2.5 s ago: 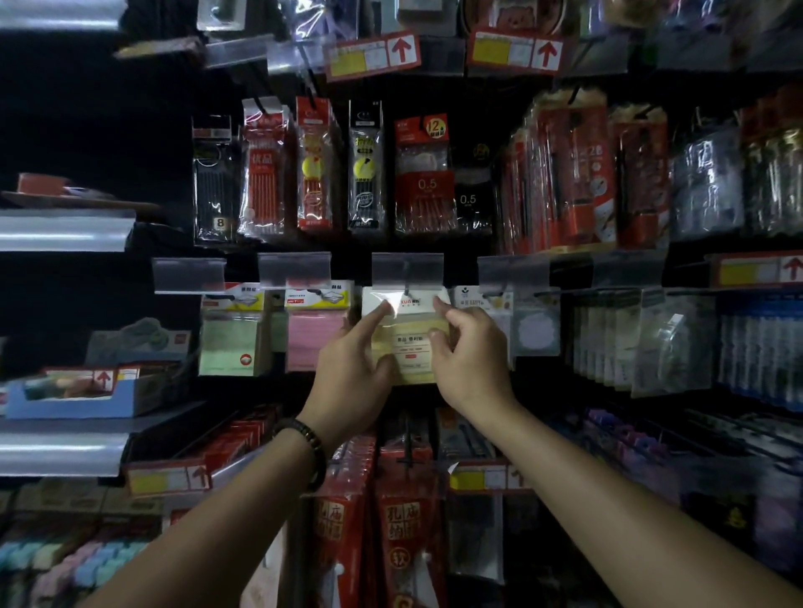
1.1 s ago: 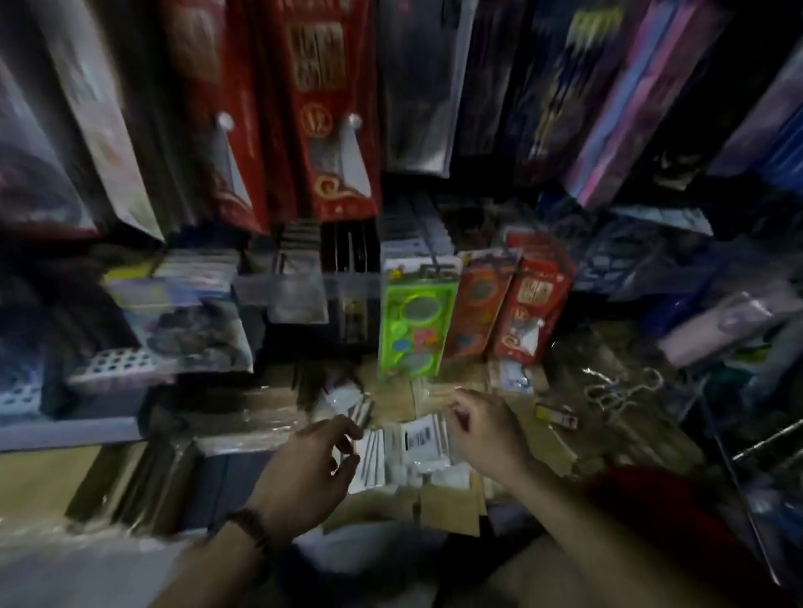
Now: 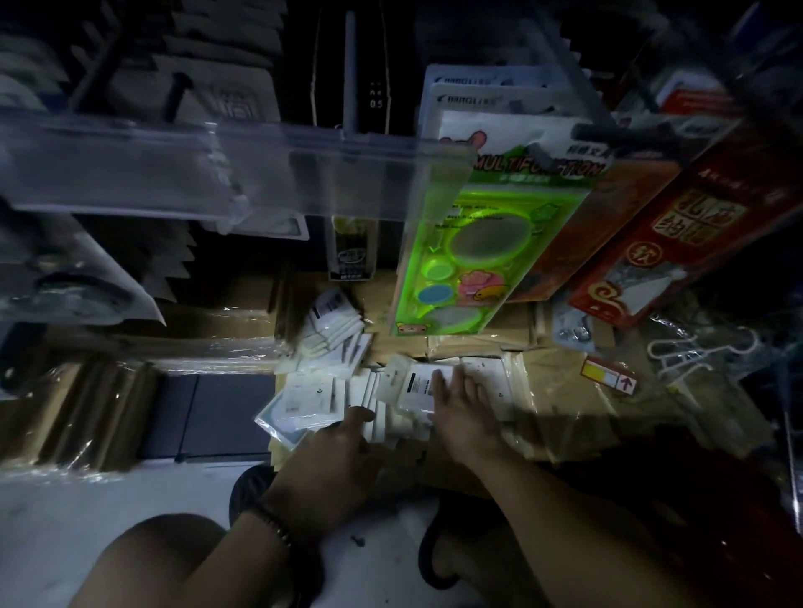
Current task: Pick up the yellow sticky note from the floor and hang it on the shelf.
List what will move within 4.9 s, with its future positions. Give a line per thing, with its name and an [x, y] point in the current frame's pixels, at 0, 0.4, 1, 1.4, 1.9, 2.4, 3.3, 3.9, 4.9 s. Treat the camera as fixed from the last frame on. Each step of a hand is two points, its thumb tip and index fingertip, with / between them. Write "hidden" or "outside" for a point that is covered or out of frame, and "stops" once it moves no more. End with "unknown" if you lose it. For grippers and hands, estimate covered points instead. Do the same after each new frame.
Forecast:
yellow sticky note pack: hidden [418, 364] [369, 419] [338, 432] hidden hidden hidden hidden hidden
yellow sticky note pack: [418, 389] [421, 360] [396, 344] [330, 302] hidden hidden hidden hidden hidden
left hand: [383, 451]/[376, 411] [375, 439]/[370, 407] [331, 440]/[345, 414] [265, 461]/[283, 409] unknown
right hand: [442, 412]/[445, 367] [445, 412]/[441, 387] [403, 437]/[387, 454] [388, 508]/[394, 380] unknown

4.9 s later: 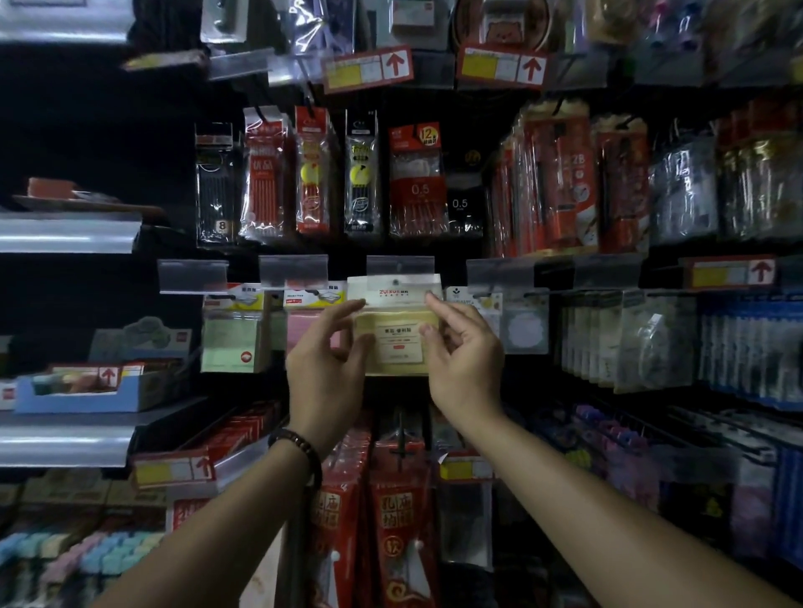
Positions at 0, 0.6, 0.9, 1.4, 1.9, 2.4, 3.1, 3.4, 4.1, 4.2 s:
left hand: [367, 333]/[359, 302] [377, 353]/[377, 301] [383, 361]/[379, 302] [388, 504]/[388, 492] outside outside outside outside outside outside
right hand: [423, 325]/[430, 291] [406, 337]/[427, 292] [416, 353]/[423, 292] [466, 462]/[471, 481] outside outside outside outside outside outside

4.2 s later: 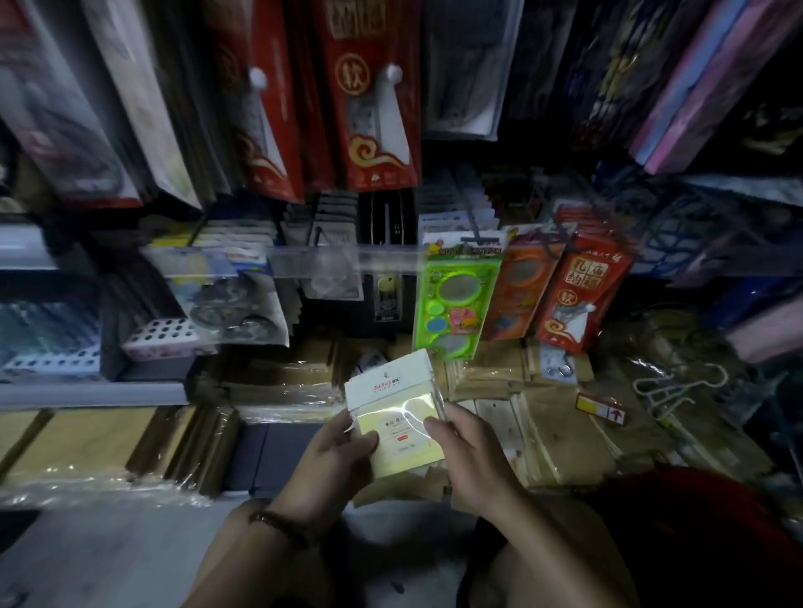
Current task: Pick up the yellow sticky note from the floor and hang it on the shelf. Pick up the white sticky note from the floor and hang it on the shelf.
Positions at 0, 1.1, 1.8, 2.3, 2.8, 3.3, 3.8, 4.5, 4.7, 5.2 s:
yellow sticky note pack: [397, 415] hidden hidden outside hidden hidden hidden hidden hidden hidden

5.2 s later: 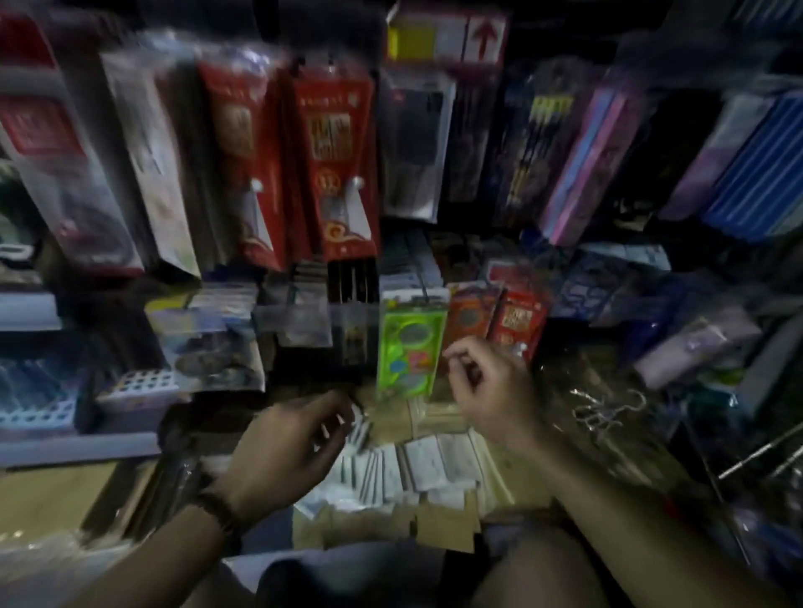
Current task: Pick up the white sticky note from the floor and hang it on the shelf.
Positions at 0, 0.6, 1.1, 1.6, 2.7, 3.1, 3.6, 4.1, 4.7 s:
white sticky note pack with pear print: hidden hidden hidden [395, 455] [360, 417] [406, 269] outside outside outside
white sticky note pack with pear print: hidden hidden hidden [386, 467] [324, 425] [340, 281] outside outside outside
left hand: [351, 425]/[351, 427] [340, 498]/[344, 494] [342, 499]/[344, 499] [348, 496]/[351, 492] [360, 442]/[359, 416] [358, 307]/[365, 263] outside outside outside
right hand: [454, 356]/[449, 356] [383, 478]/[395, 461] [371, 499]/[394, 483] [403, 464]/[408, 461] [385, 429]/[361, 408] [424, 304]/[417, 244] outside outside outside

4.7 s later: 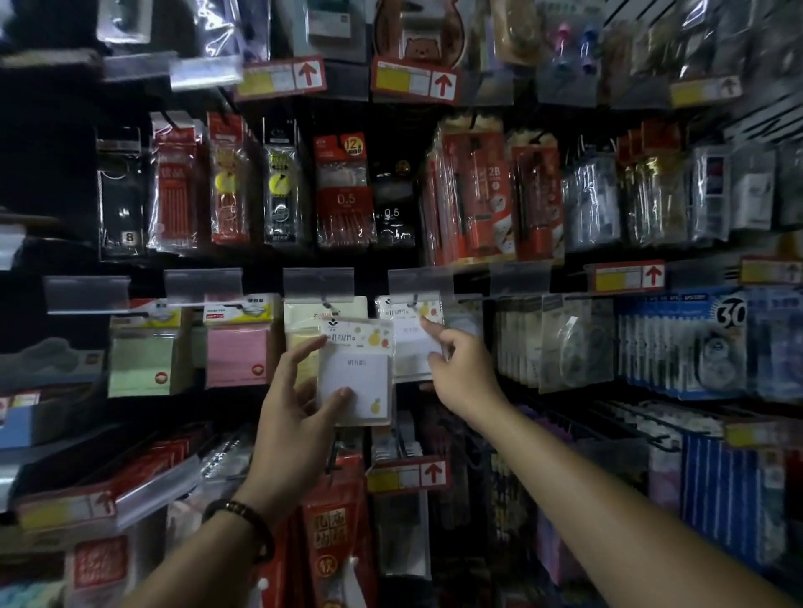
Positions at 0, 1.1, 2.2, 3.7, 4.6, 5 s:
white sticky note pack with pear print: [356, 371] [415, 334] [406, 334] stops
left hand: [344, 390]/[326, 338] [382, 355]/[386, 312] [331, 510]/[342, 502] outside outside outside
right hand: [436, 355]/[423, 326] [441, 347]/[441, 310] [435, 372]/[438, 355] outside outside outside

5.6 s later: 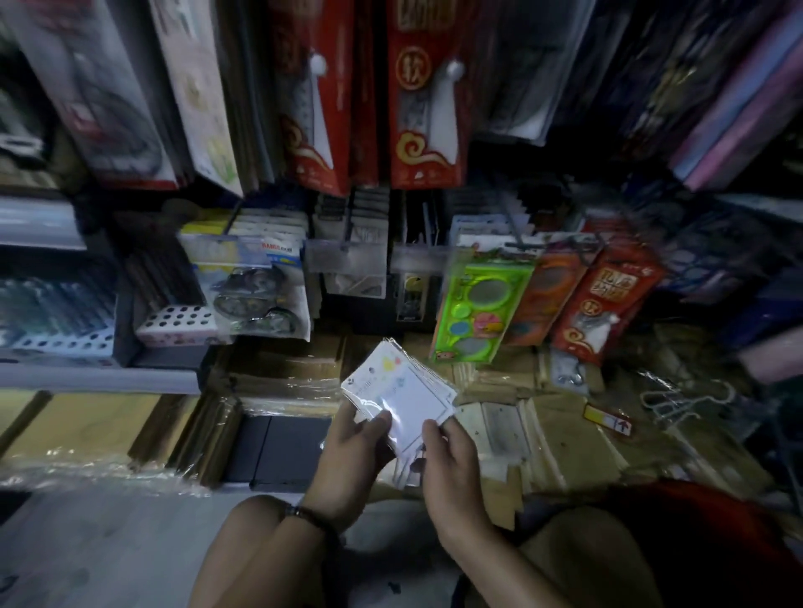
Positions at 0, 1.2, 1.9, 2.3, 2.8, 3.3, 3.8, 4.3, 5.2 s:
white sticky note pack with teal print: [400, 394] outside outside outside hidden hidden hidden hidden hidden
white sticky note pack with teal print: [433, 382] hidden hidden hidden hidden hidden outside hidden hidden

